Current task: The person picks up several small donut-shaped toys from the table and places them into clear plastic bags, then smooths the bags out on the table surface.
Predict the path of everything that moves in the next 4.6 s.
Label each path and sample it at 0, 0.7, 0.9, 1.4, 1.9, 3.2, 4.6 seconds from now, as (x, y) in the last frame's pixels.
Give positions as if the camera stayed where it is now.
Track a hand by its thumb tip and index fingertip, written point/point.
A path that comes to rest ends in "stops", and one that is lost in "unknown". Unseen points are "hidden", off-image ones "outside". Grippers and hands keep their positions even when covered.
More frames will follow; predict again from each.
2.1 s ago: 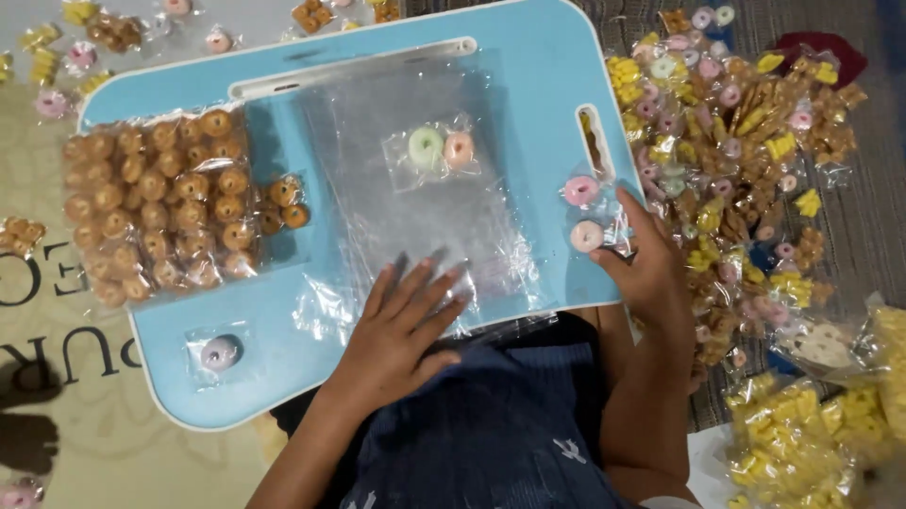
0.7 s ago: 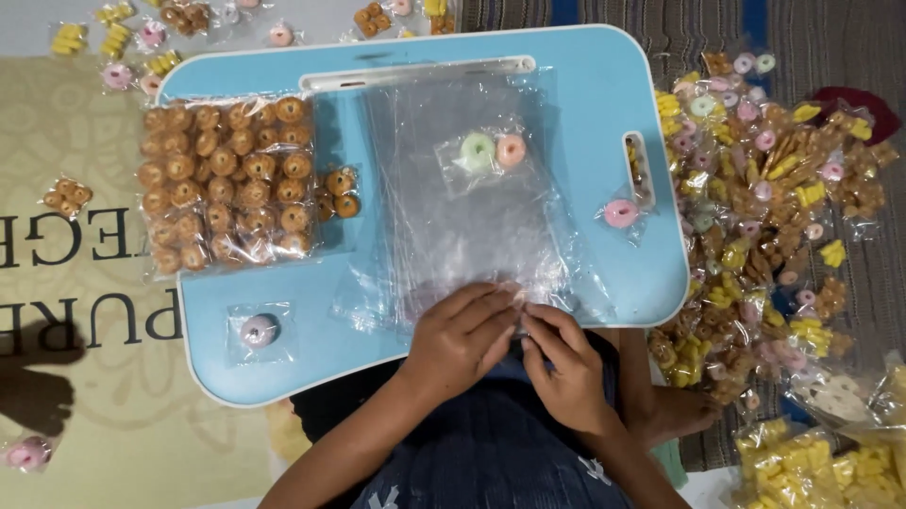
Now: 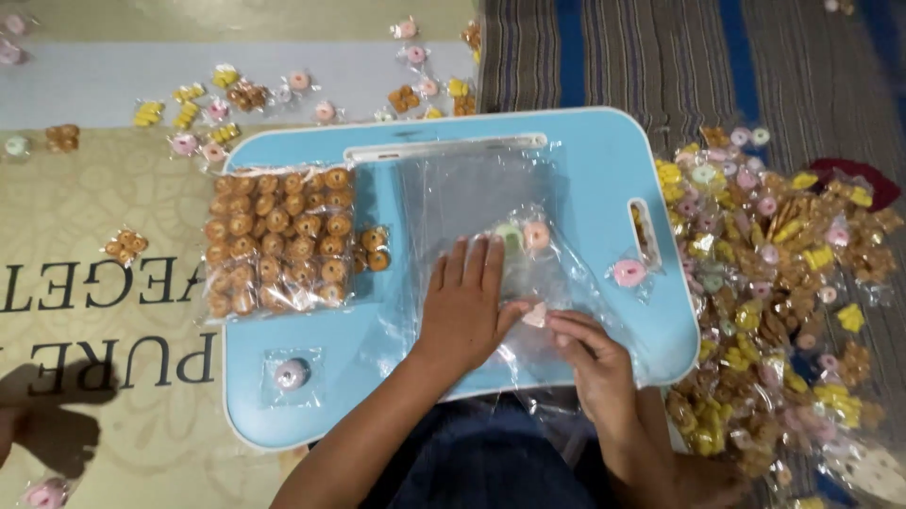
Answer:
wrapped pale peach ring: (535, 314) (501, 261) (497, 253) (499, 245) (501, 238) (502, 237) (509, 233)
left hand: (530, 302)/(500, 241) (492, 271)/(494, 237) (480, 266)/(494, 237) (479, 269)/(493, 231) (471, 277)/(499, 235) (485, 263)/(505, 238) (498, 288)/(492, 249)
right hand: (556, 331)/(550, 316) (524, 299)/(509, 273) (516, 299)/(501, 268) (502, 306)/(486, 269) (519, 302)/(516, 259) (506, 307)/(512, 257) (647, 430)/(635, 417)

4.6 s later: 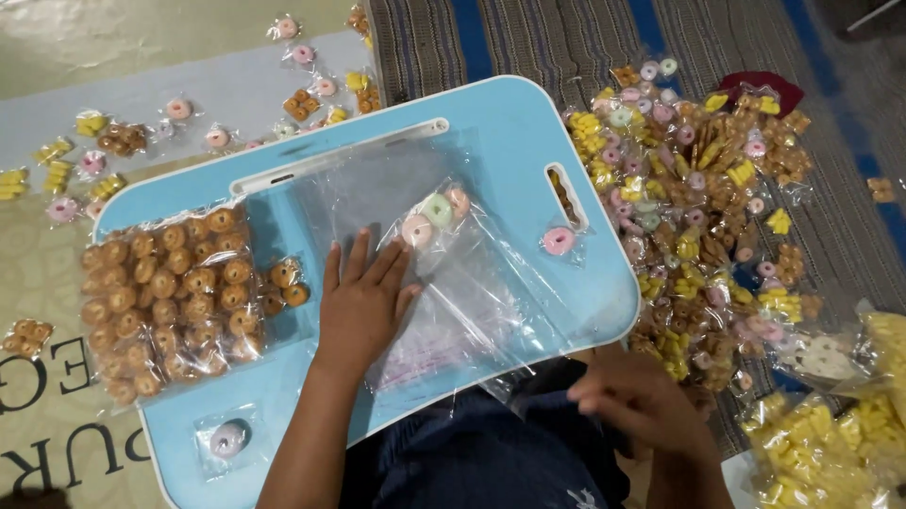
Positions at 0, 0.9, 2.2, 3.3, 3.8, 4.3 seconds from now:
wrapped pink ring: (558, 240) (479, 349) (493, 365) (559, 326) (604, 319) (590, 331)
clear plastic bag with rings: (470, 300) (430, 278) (430, 284) (449, 293) stops
left hand: (417, 283)/(402, 244) (471, 367)/(478, 333) (470, 371)/(477, 359) unknown
right hand: (582, 393)/(571, 381) (470, 370)/(486, 335) (519, 358)/(511, 327) (577, 315)/(565, 306) (619, 315)/(612, 306) (606, 329)/(602, 321)

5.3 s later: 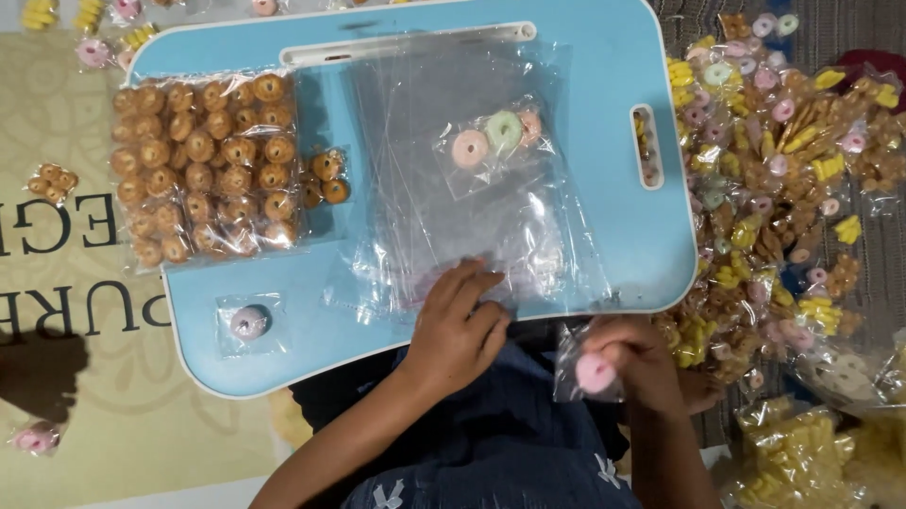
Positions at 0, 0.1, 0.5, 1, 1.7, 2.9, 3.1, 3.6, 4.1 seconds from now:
wrapped pink ring: (595, 372) (562, 389) (498, 267) (437, 196) (412, 191) (425, 176) stops
clear plastic bag with rings: (503, 219) (503, 224) (492, 221) (481, 231) (495, 238) (501, 226) (510, 226) (530, 227) (548, 237)
left hand: (509, 317)/(500, 317) (514, 322)/(506, 324) (530, 325)/(527, 325) (531, 322)/(526, 323) (455, 259)/(435, 202) (512, 255)/(479, 178) (544, 244)/(547, 164) (547, 216)/(552, 167) (534, 252)/(540, 187)
right hand: (606, 355)/(587, 352) (573, 362)/(558, 360) (522, 292)/(517, 250) (470, 207)/(460, 182) (459, 215)/(439, 181) (583, 284)/(557, 258) (579, 272)/(558, 249) (600, 319)/(592, 302) (716, 285)/(716, 276)

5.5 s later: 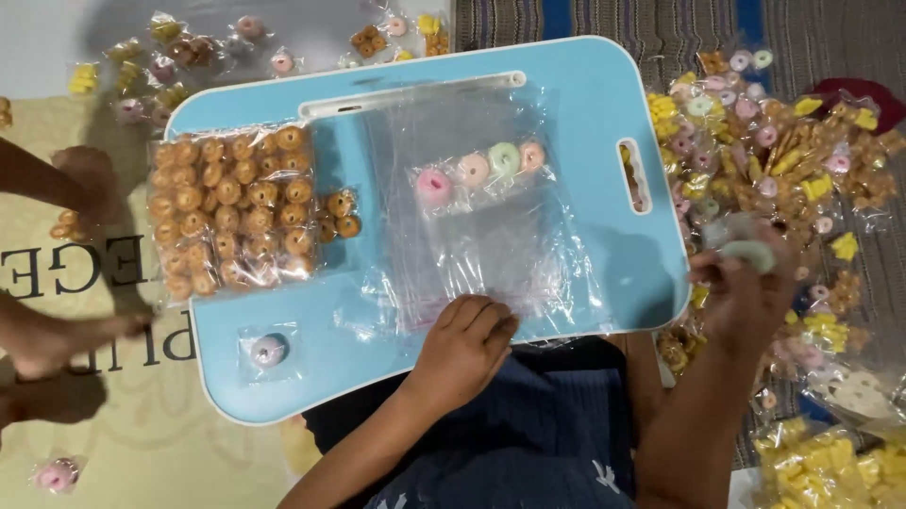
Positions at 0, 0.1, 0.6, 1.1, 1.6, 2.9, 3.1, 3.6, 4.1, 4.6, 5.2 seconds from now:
wrapped pale green ring: (746, 256) (636, 286) (577, 325) (518, 374) (512, 362) (505, 236) (509, 228) (530, 219) (524, 207) (523, 217) (523, 217)
left hand: (510, 344)/(513, 318) (508, 331)/(508, 322) (500, 314)/(509, 315) (502, 324)/(502, 320) (499, 334)/(501, 322) (513, 304)/(478, 235) (513, 306)/(479, 237) (515, 305)/(479, 237) (514, 304)/(479, 236) (508, 302)/(476, 237) (506, 302)/(474, 237)
right hand: (723, 264)/(741, 234) (631, 310)/(655, 248) (586, 337)/(574, 309) (540, 370)/(526, 361) (542, 351)/(528, 350) (502, 301)/(509, 251) (506, 296)/(511, 241) (520, 281)/(528, 241) (507, 292)/(523, 233) (504, 309)/(510, 256) (507, 303)/(528, 251)

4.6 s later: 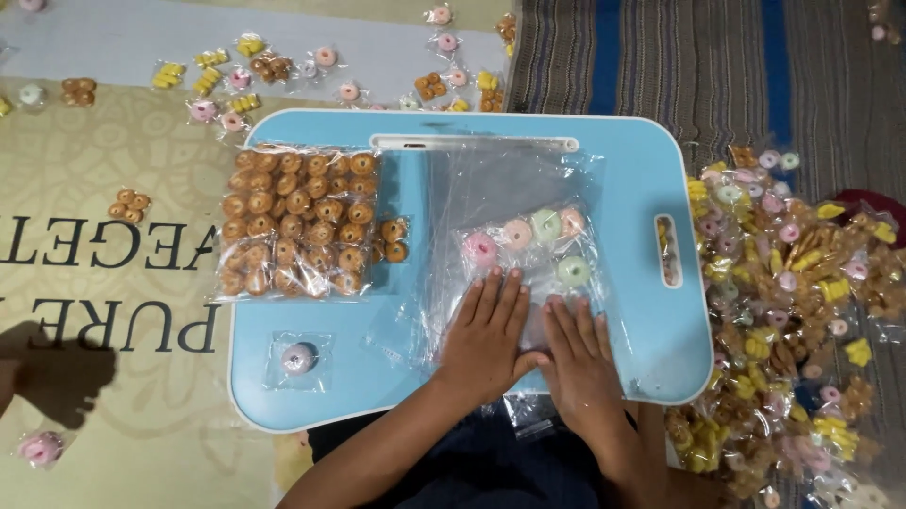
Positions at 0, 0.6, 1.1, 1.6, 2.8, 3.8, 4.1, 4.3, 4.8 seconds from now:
left hand: (548, 355)/(521, 285) (546, 354)/(519, 285) (547, 356)/(518, 286) (547, 356)/(518, 286) (550, 363)/(519, 295) (548, 365)/(522, 297) (549, 355)/(525, 295) (547, 336)/(529, 291) (550, 331)/(561, 287)
right hand: (537, 360)/(552, 309) (540, 353)/(568, 306) (535, 355)/(564, 304) (533, 379)/(551, 328) (615, 452)/(611, 426) (535, 380)/(555, 327) (543, 380)/(558, 330) (540, 376)/(555, 329) (557, 389)/(574, 338)

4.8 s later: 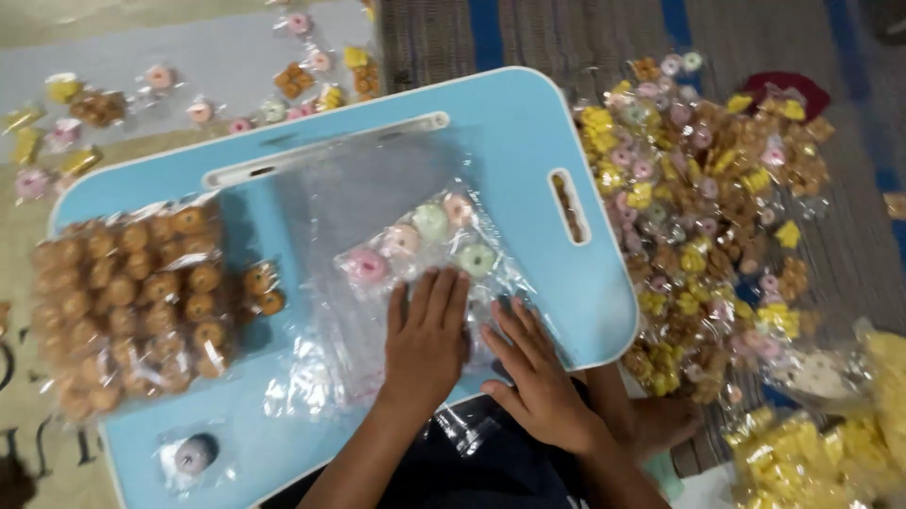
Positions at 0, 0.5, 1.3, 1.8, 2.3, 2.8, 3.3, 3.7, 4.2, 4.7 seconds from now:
wrapped pale green ring: hidden hidden hidden (779, 279) (748, 265) (545, 314) (519, 385) (502, 381) (462, 302) (454, 258)
clear plastic bag with rings: (446, 314) (446, 314) (446, 314) (446, 314) (446, 314) (446, 314) (457, 305) (456, 308) (448, 299) (458, 291)
left hand: (462, 324)/(458, 277) (466, 320)/(465, 276) (467, 343)/(464, 291) (475, 354)/(453, 299) (455, 348)/(443, 294) (484, 412)/(466, 384) (473, 386)/(468, 382) (472, 380)/(469, 376) (479, 385)/(478, 360) (459, 332)/(413, 272)
right hand: (485, 381)/(488, 325) (659, 266)/(655, 251) (669, 280)/(668, 266) (802, 283)/(826, 271) (733, 276)/(779, 261) (555, 331)/(564, 310) (542, 377)/(544, 371) (514, 394)/(521, 393) (479, 366)/(478, 351) (454, 343)/(454, 286)

